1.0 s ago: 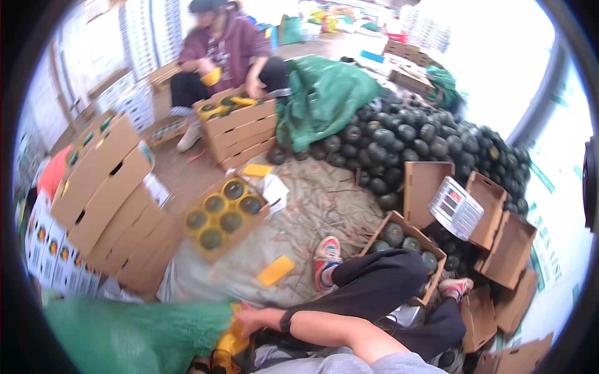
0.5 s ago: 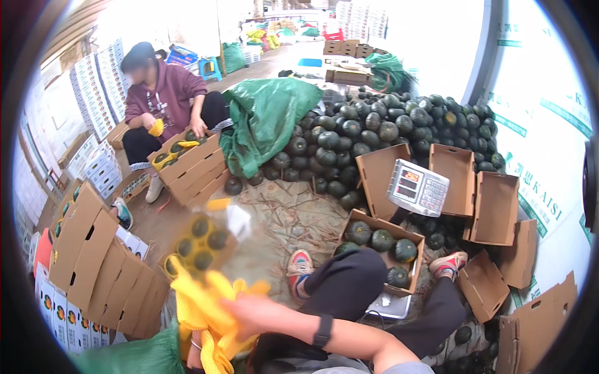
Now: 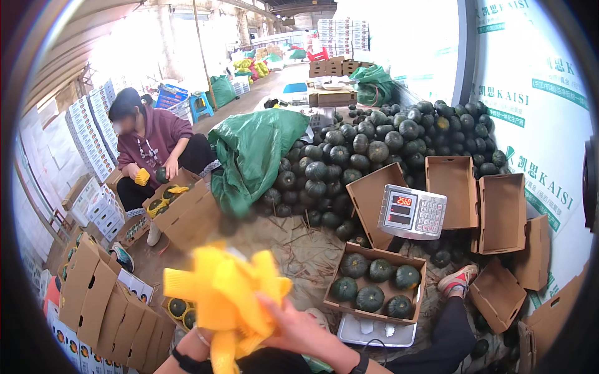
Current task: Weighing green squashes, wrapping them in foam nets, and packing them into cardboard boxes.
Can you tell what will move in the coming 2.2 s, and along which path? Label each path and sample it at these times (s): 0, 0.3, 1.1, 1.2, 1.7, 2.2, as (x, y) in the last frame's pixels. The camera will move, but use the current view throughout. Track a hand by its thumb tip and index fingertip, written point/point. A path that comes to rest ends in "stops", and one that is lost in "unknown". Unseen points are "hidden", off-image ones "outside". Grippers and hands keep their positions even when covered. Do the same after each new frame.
bunch of yellow foam nets: (227, 295) (289, 308) (308, 300) stops
single yellow foam net: hidden hidden (365, 337) (356, 323) (345, 338) (329, 328)
left hand: (241, 290)/(247, 288) (283, 303)/(280, 303) (358, 351)/(363, 325) (359, 344)/(358, 319) (346, 336)/(341, 341) (335, 317)/(339, 304)
right hand: (264, 336)/(260, 289) (321, 316)/(321, 291) (381, 342)/(389, 312) (376, 343)/(383, 315) (363, 323)/(368, 313) (350, 320)/(347, 315)

